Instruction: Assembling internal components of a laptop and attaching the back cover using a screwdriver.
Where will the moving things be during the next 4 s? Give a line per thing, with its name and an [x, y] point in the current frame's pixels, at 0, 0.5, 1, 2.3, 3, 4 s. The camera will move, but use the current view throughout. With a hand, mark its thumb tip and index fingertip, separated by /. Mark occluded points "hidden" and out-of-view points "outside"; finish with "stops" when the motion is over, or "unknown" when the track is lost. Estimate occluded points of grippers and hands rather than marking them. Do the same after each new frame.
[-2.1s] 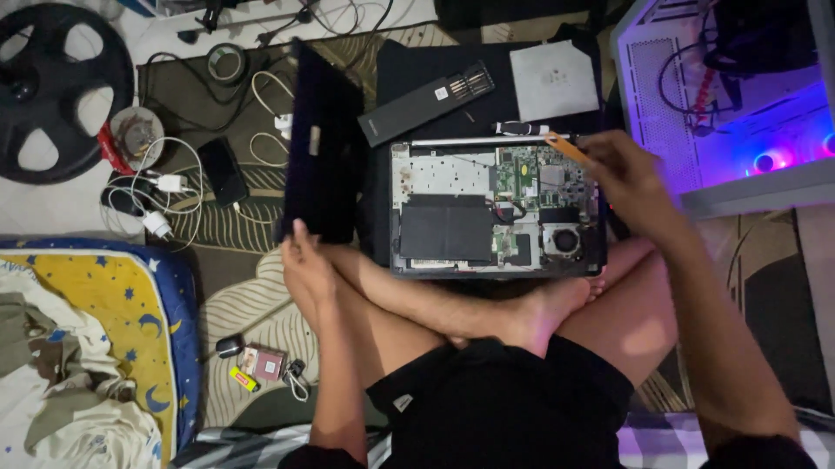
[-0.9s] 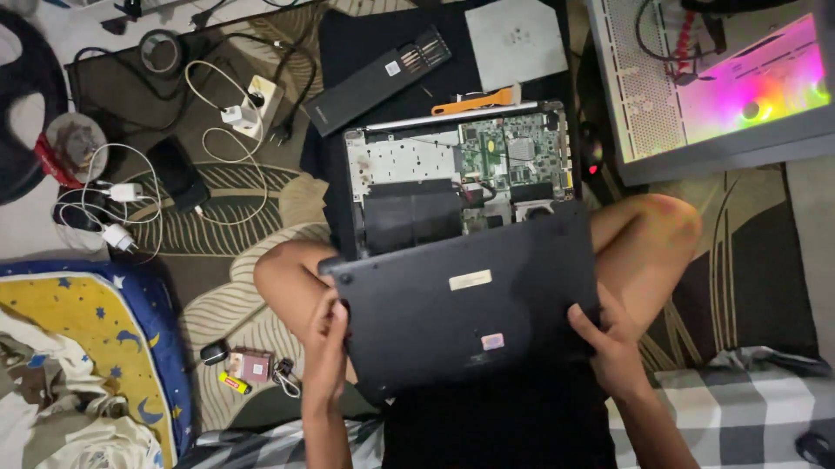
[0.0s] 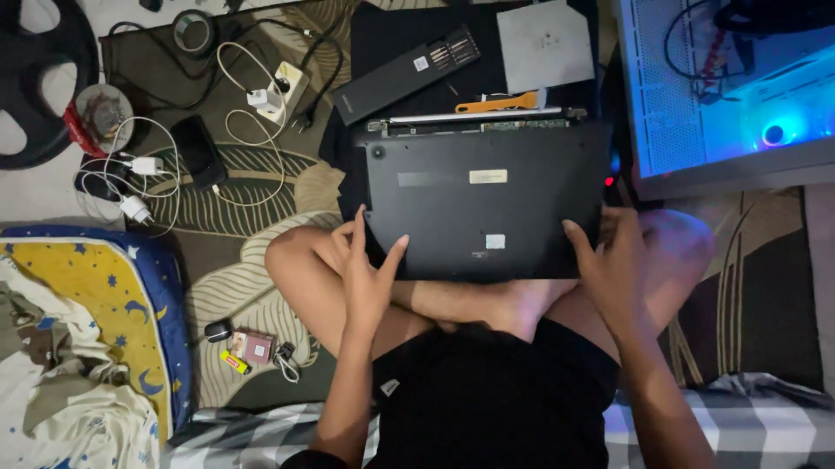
black laptop back cover: [485, 203] [480, 195] [478, 187] [480, 227] [478, 237] [486, 251]
laptop body: [480, 182] [480, 182] [479, 187] [481, 228] [479, 238] [486, 252]
left hand: [403, 238]/[360, 203] [405, 222]/[362, 191] [401, 220]/[361, 190] [374, 271]/[392, 260] [377, 287]/[391, 270] [374, 269]/[394, 252]
right hand: [563, 226]/[599, 219] [562, 207]/[597, 203] [570, 203]/[601, 199] [593, 264]/[575, 252] [594, 251]/[578, 241] [612, 223]/[591, 219]

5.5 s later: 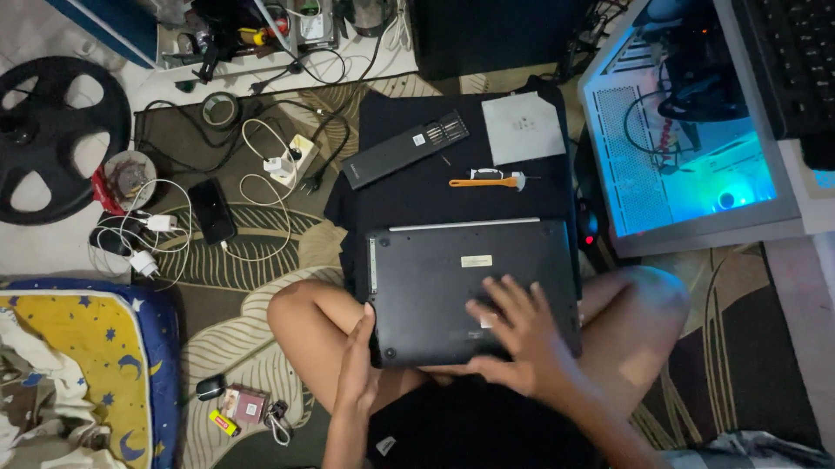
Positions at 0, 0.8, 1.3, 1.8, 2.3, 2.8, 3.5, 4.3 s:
black laptop back cover: [472, 293] [465, 253] stops
laptop body: [472, 293] [465, 253] stops
small orange brush: [488, 182] [488, 182] [476, 183] [480, 169] [444, 191] [444, 175] [452, 160] [450, 147]
black and white screwdriver: [493, 173] [493, 173] [493, 173] [493, 173] [493, 173] [481, 170] [605, 163] [606, 163]
left hand: [365, 311]/[390, 309] [405, 236]/[391, 212] [413, 228]/[399, 200] outside unknown
right hand: [475, 360]/[476, 301] [473, 271]/[462, 246] [494, 177]/[494, 173] [519, 184]/[496, 164] [468, 199]/[457, 188] [495, 176]/[492, 160] [576, 174]/[653, 148] [574, 175]/[636, 150]

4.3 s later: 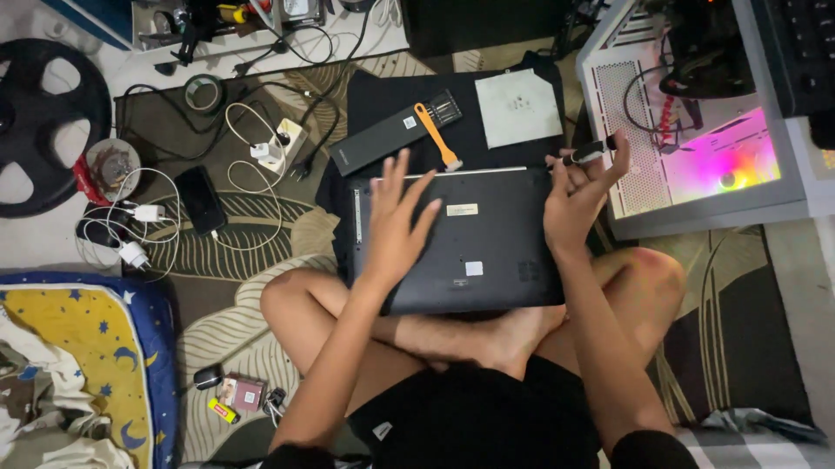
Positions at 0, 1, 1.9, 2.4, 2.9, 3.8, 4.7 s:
black and white screwdriver: [587, 152] [575, 148] [541, 158] [455, 164] [452, 167] [444, 173] [359, 186]
left hand: [437, 204]/[432, 170] [402, 221]/[389, 191] [410, 228]/[392, 191] [412, 228]/[394, 192] [412, 227]/[394, 192] [411, 228]/[383, 191] [412, 237]/[389, 201]
right hand: [560, 164]/[621, 137] [555, 162]/[612, 135] [525, 167]/[577, 142] [454, 179]/[472, 145] [452, 178]/[458, 145] [449, 183]/[459, 151] [381, 189]/[374, 161]

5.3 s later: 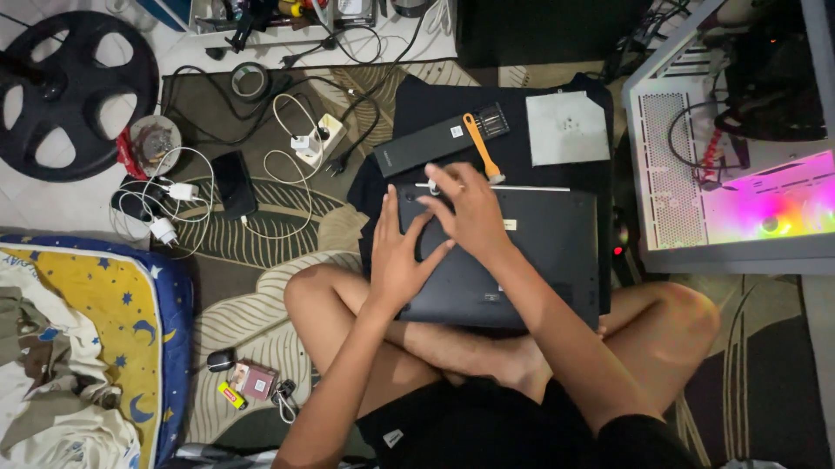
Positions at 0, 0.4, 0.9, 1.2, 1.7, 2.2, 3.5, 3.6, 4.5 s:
black and white screwdriver: [433, 185] [432, 188] [434, 185] [434, 181] [422, 163] [400, 168] [405, 172] [435, 161] [515, 275]
right hand: [425, 198]/[426, 163] [427, 199]/[424, 170] [430, 195]/[429, 163] [426, 195]/[432, 157] [413, 179]/[430, 133] [393, 185]/[397, 145] [406, 183]/[405, 148] [426, 175]/[448, 140] [495, 280]/[530, 260]

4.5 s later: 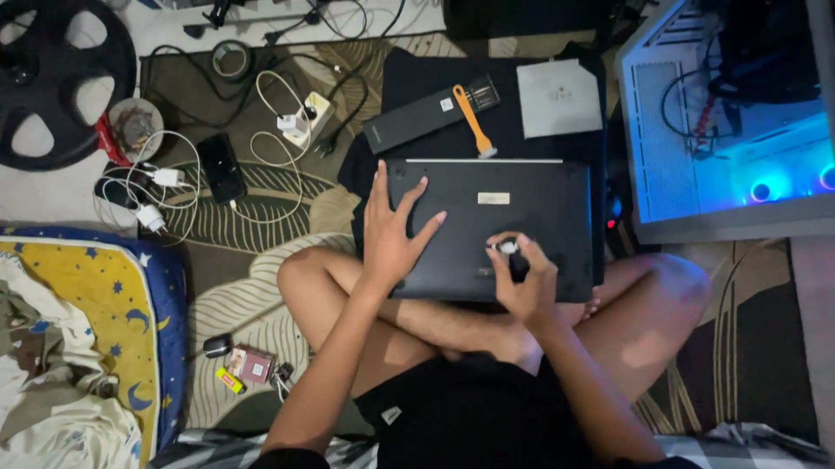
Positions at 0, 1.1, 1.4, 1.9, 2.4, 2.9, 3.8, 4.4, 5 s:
black and white screwdriver: [506, 246] [495, 251] [497, 254] [565, 253] [639, 255] [615, 248] [613, 246] [616, 246] [526, 220]
right hand: [487, 252]/[522, 230] [482, 253]/[501, 245] [481, 254]/[503, 242] [535, 252]/[571, 246] [613, 254]/[686, 245] [584, 250]/[623, 241] [577, 248]/[640, 231] [587, 258]/[642, 236] [536, 238]/[530, 218]

